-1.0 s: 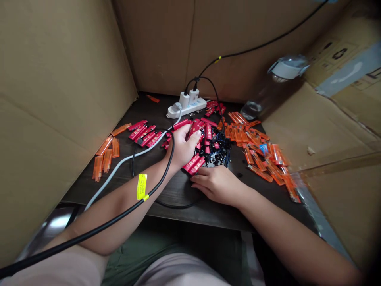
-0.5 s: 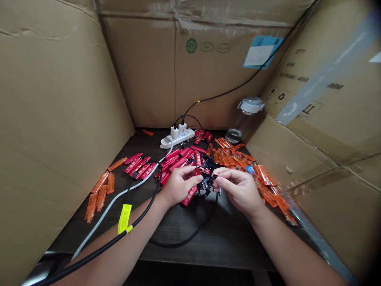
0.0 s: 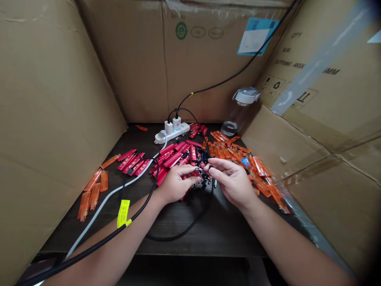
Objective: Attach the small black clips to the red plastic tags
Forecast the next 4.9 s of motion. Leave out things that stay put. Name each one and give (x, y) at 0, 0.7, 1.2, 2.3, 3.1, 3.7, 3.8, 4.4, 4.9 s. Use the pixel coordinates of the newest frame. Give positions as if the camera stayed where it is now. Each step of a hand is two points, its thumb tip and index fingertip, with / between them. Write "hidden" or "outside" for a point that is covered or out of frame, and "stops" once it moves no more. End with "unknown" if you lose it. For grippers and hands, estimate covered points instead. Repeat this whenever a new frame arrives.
red plastic tag: (192, 173) (194, 175) (194, 176) (189, 174) (177, 166) (184, 180) (184, 180) (187, 183) (189, 177)
small black clip: (205, 163) (202, 172) (202, 173) hidden hidden hidden hidden hidden hidden
left hand: (202, 179)/(205, 176) (203, 179)/(208, 178) (204, 179)/(209, 178) (203, 174)/(194, 182) (188, 166)/(179, 177) (193, 162)/(192, 176) (192, 161)/(193, 178) (194, 161)/(200, 184) (197, 165)/(200, 181)
right hand: (209, 170)/(208, 162) (206, 177)/(205, 174) (206, 177)/(205, 175) (203, 180)/(197, 173) (196, 201)/(190, 200) (192, 205)/(190, 207) (195, 198)/(193, 199) (213, 176)/(211, 173) (209, 173)/(207, 163)

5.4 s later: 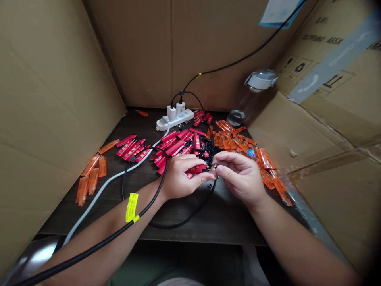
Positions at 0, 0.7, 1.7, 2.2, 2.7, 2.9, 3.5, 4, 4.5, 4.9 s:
red plastic tag: (197, 169) (199, 170) (201, 175) (205, 180) (176, 147) (171, 146) (166, 148) hidden hidden hidden
small black clip: (215, 167) (209, 169) (209, 175) (211, 179) hidden hidden hidden hidden hidden hidden
left hand: (215, 176)/(208, 172) (213, 178)/(205, 175) (215, 184)/(202, 178) (217, 186)/(203, 184) (183, 147)/(178, 156) (178, 143)/(174, 153) (167, 138)/(166, 155) (162, 133)/(159, 146) (150, 143)/(148, 143) (178, 152)/(179, 148)
right hand: (217, 169)/(218, 159) (212, 172)/(212, 169) (211, 177)/(211, 173) (211, 180)/(212, 176) (212, 164)/(216, 176) (214, 161)/(218, 174) (213, 162)/(217, 173) (212, 163)/(218, 174) (212, 163)/(217, 174) (211, 162)/(215, 172)

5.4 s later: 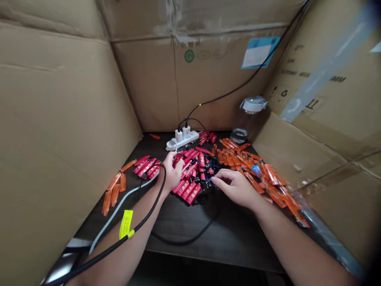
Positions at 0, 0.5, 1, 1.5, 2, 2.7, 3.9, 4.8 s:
red plastic tag: (177, 160) (177, 165) (185, 169) (196, 180) (197, 176) (201, 177) (202, 179) (205, 180)
left hand: (182, 162)/(182, 160) (175, 152)/(180, 162) (186, 157)/(188, 169) (209, 178)/(205, 182) (208, 177)/(204, 181) (208, 179)/(213, 174) (208, 183)/(211, 178) (211, 184)/(211, 180)
right hand: (212, 178)/(215, 186) (214, 181)/(211, 180) (210, 178)/(209, 177) (208, 182)/(204, 183) (210, 180)/(210, 176) (215, 173)/(215, 171) (213, 180)/(210, 179) (215, 180)/(215, 185)

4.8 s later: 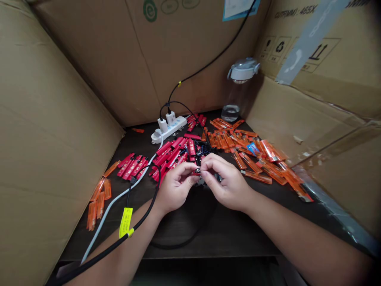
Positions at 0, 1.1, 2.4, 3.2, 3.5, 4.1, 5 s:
red plastic tag: (193, 172) (193, 173) (174, 159) (178, 180) (179, 178) (175, 169) (186, 174)
small black clip: (198, 170) (198, 171) (176, 154) hidden hidden hidden hidden
small black clip: hidden hidden hidden (205, 165) (212, 161) (207, 165) (199, 173)
left hand: (200, 177)/(200, 171) (202, 177)/(200, 174) (181, 157)/(180, 160) (181, 158)/(191, 176) (179, 156)/(191, 175) (176, 153)/(183, 165) (200, 175)/(196, 180)
right hand: (204, 172)/(205, 178) (202, 171)/(204, 178) (191, 203)/(189, 197) (205, 165)/(205, 165) (214, 161)/(210, 157) (213, 177)/(205, 176) (201, 176)/(198, 174)

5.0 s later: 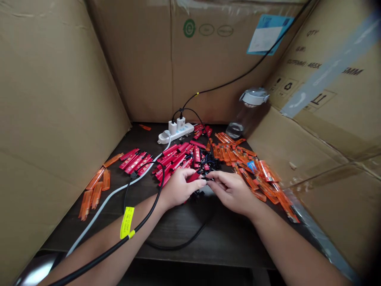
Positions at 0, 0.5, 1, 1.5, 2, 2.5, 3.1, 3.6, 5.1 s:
red plastic tag: (193, 178) (194, 179) (200, 173) (202, 175) (192, 177) (189, 181) (192, 185) (195, 186) (198, 186)
small black clip: (206, 179) (204, 175) (209, 172) (208, 171) (207, 169) (216, 170) (214, 173) (205, 177) (203, 177)
left hand: (208, 181)/(201, 185) (208, 180)/(205, 181) (203, 177)/(206, 171) (203, 179)/(208, 174) (197, 166)/(198, 180) (194, 167)/(194, 184) (198, 171)/(199, 189) (200, 172)/(201, 191) (202, 172)/(202, 190)
right hand: (208, 183)/(204, 180) (208, 178)/(205, 175) (210, 174)/(208, 172) (207, 176)/(206, 173) (214, 174)/(211, 167) (220, 166)/(213, 168) (215, 177)/(211, 166) (208, 182)/(208, 175) (206, 181)/(201, 180)

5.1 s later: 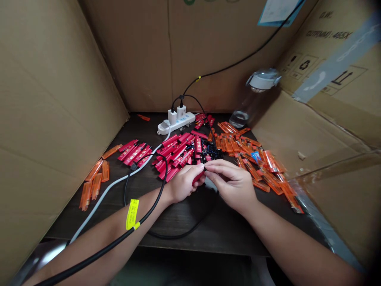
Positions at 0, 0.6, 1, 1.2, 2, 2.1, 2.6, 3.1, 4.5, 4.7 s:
red plastic tag: (198, 177) (197, 176) (193, 174) (192, 173) (186, 165) (186, 165) (185, 157) hidden hidden hidden
left hand: (203, 162)/(202, 181) (201, 164)/(201, 179) (198, 160)/(198, 179) (197, 161)/(197, 178) (199, 165)/(194, 169) (200, 168)/(194, 166) (192, 159)/(187, 157) (146, 147)/(144, 148) (195, 183)/(189, 182) (193, 180)/(188, 181)
right hand: (207, 172)/(202, 171) (205, 175)/(199, 171) (207, 175)/(205, 162) (208, 174)/(206, 162) (208, 173)/(207, 160) (208, 173)/(206, 161) (211, 168)/(208, 159) (210, 165)/(207, 162) stops

